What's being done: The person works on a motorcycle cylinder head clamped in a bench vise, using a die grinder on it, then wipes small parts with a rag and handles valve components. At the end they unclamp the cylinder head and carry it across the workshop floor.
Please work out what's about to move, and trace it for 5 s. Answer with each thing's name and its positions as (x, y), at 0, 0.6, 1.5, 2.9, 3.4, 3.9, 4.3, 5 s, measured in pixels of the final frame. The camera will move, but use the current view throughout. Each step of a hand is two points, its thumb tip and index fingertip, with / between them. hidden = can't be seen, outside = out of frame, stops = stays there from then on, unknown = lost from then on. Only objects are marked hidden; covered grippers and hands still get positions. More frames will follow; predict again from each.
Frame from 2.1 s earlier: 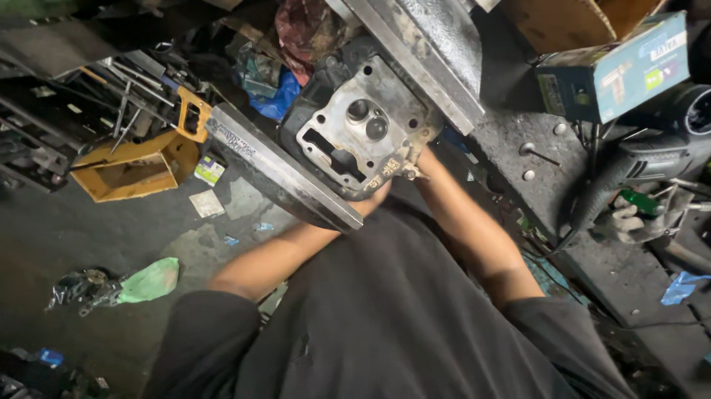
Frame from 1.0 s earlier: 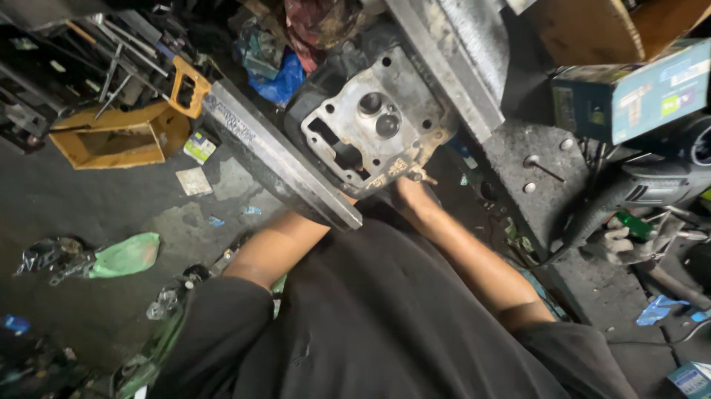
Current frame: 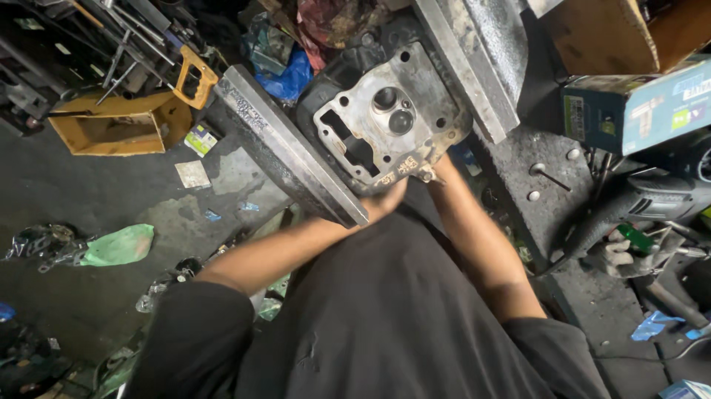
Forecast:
steel engine valve: (401, 121) (399, 123) (390, 119) (392, 105) (393, 110) (395, 116) stops
left hand: (407, 179)/(406, 155) (401, 154)/(398, 131) (390, 137)/(387, 116) (389, 146)/(388, 123) (403, 168)/(403, 145) (405, 172)/(404, 148) (408, 176)/(407, 151) (386, 149)/(382, 124)
right hand: (410, 107)/(394, 99) (410, 133)/(396, 126) (410, 131)/(398, 122) (398, 118)/(392, 102) (402, 114)/(396, 98) (404, 116)/(398, 100) (401, 118)/(395, 101) (394, 139)/(391, 123)

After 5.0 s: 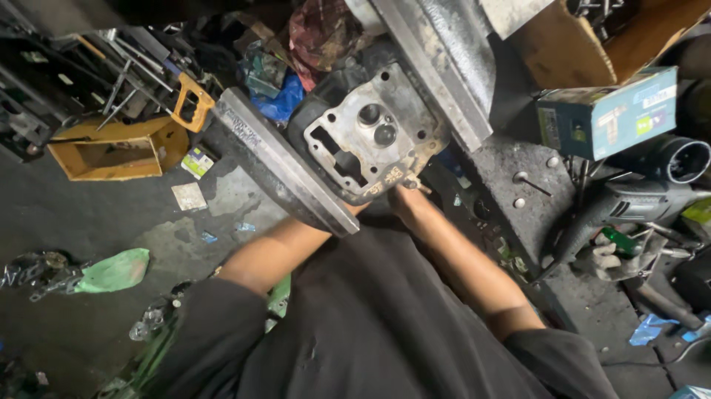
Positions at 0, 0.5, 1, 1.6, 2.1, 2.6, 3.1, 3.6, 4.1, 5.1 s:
steel engine valve: (384, 134) (385, 135) (387, 130) (387, 127) (386, 123) (384, 115) (379, 111) (378, 115) (376, 111) (385, 128)
left hand: (375, 162)/(370, 138) (389, 180)/(384, 153) (399, 182)/(391, 153) (383, 148)/(373, 121) (381, 144)/(371, 118) (394, 149)/(384, 123) (399, 154)/(388, 130) (397, 157)/(388, 136) (394, 151)/(389, 133) (361, 289)/(386, 271)
right hand: (384, 153)/(380, 139) (387, 132)/(383, 116) (390, 123)/(386, 106) (388, 138)/(389, 120) (387, 134)/(389, 115) (393, 114)/(395, 90) (391, 103)/(381, 87) (385, 107)/(387, 84) (398, 101)/(394, 83) (383, 177)/(387, 162)

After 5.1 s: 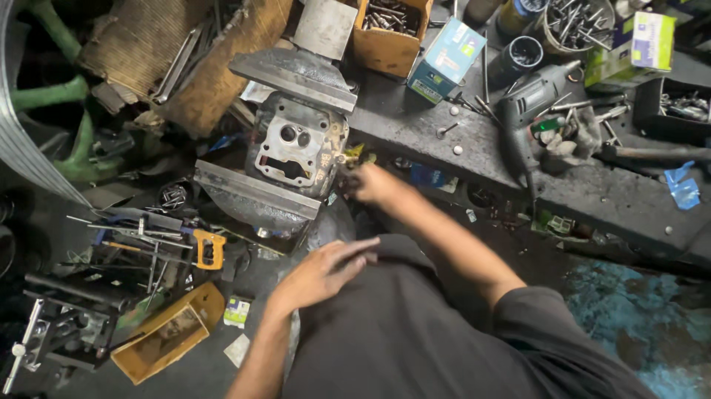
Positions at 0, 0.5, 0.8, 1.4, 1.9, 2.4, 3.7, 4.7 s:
steel engine valve: (303, 139) (303, 139) (303, 139) (303, 139) (296, 143) (290, 147) hidden (408, 234)
dirty grey rag: (570, 141) (570, 141) (570, 141) (570, 141) (570, 141) (570, 141) (588, 145) (410, 224)
left hand: (362, 262)/(376, 242) (342, 285)/(354, 226) (343, 261)/(354, 204) (301, 160)/(300, 138) (298, 154)/(299, 131) (280, 159)/(282, 139) (221, 129)/(211, 104) (386, 247)/(385, 228)
right hand: (355, 200)/(353, 191) (389, 128)/(397, 110) (372, 88)/(373, 62) (353, 135)/(346, 119) (345, 152)/(329, 160) (334, 155)/(322, 160) (604, 141)/(614, 140) (405, 265)/(396, 241)

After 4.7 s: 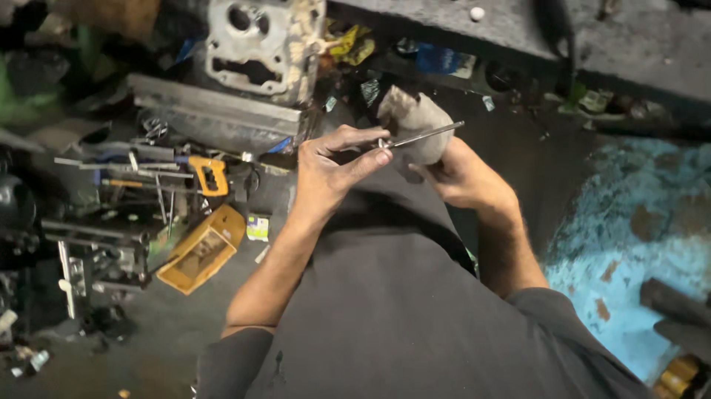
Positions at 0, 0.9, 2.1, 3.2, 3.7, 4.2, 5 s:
steel engine valve: (413, 136) (389, 96) (418, 54) hidden hidden (394, 21) (367, 24)
dirty grey rag: (416, 122) (418, 107) (492, 20) (492, 28) outside (423, 14) (371, 1)
left hand: (386, 156)/(383, 132) (366, 127)/(365, 120) (395, 93)/(386, 56) (432, 63)/(419, 14) (418, 143)/(423, 131) (403, 59)/(397, 39) (368, 50)/(355, 58)
right hand: (412, 170)/(400, 144) (375, 127)/(363, 103) (521, 5)/outside (512, 25)/(497, 19) outside (413, 65)/(417, 26) (389, 65)/(384, 27)

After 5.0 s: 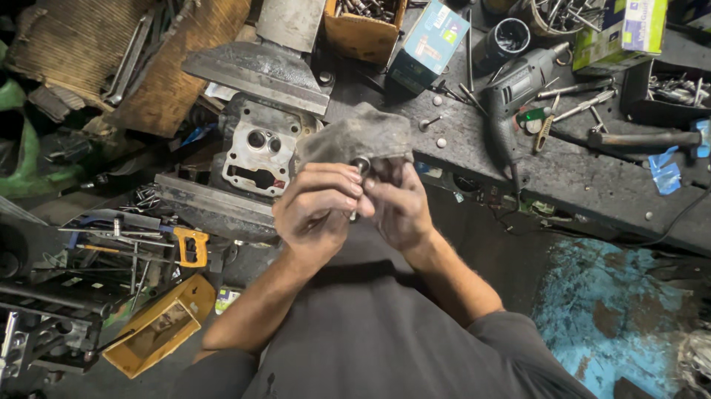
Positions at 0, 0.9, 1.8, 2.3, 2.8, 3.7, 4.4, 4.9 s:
steel engine valve: (359, 177) (352, 184) (362, 182) (293, 23) (292, 19) (292, 19) hidden hidden
dirty grey rag: (361, 139) (375, 150) (366, 156) (428, 177) (418, 172) (346, 235) (293, 156) (302, 155)
left hand: (358, 190)/(348, 197) (352, 199)/(342, 204) (361, 199)/(375, 200) (305, 30)/(303, 15) unknown
right hand: (373, 187)/(370, 159) (365, 169)/(370, 141) (371, 171)/(370, 160) (425, 167)/(416, 127) (421, 188)/(420, 165) (371, 260)/(367, 256) (319, 195)/(297, 164) (316, 152)/(287, 137)

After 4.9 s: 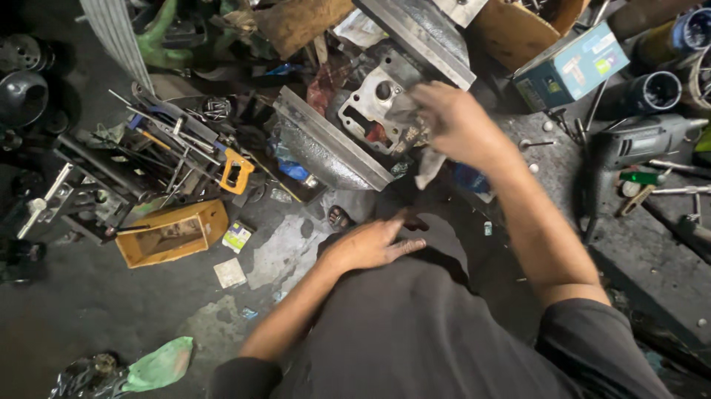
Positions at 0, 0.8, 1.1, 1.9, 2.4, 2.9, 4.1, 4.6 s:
dirty grey rag: (416, 124) (405, 91) (444, 201) (443, 220) (410, 211) (421, 125) (424, 134) (418, 133)
left hand: (420, 246)/(420, 218) (414, 254)/(420, 230) (400, 254)/(408, 227) (379, 242)/(388, 220) (383, 212)/(380, 204) (416, 259)/(420, 243) (405, 247)/(409, 233) (415, 247)/(418, 233)
right hand: (430, 127)/(411, 101) (430, 121)/(401, 104) (442, 155)/(440, 131) (452, 221)/(434, 210) (452, 232)/(442, 227) (429, 154)/(428, 145) (437, 138)/(427, 137) (442, 129)/(417, 121)

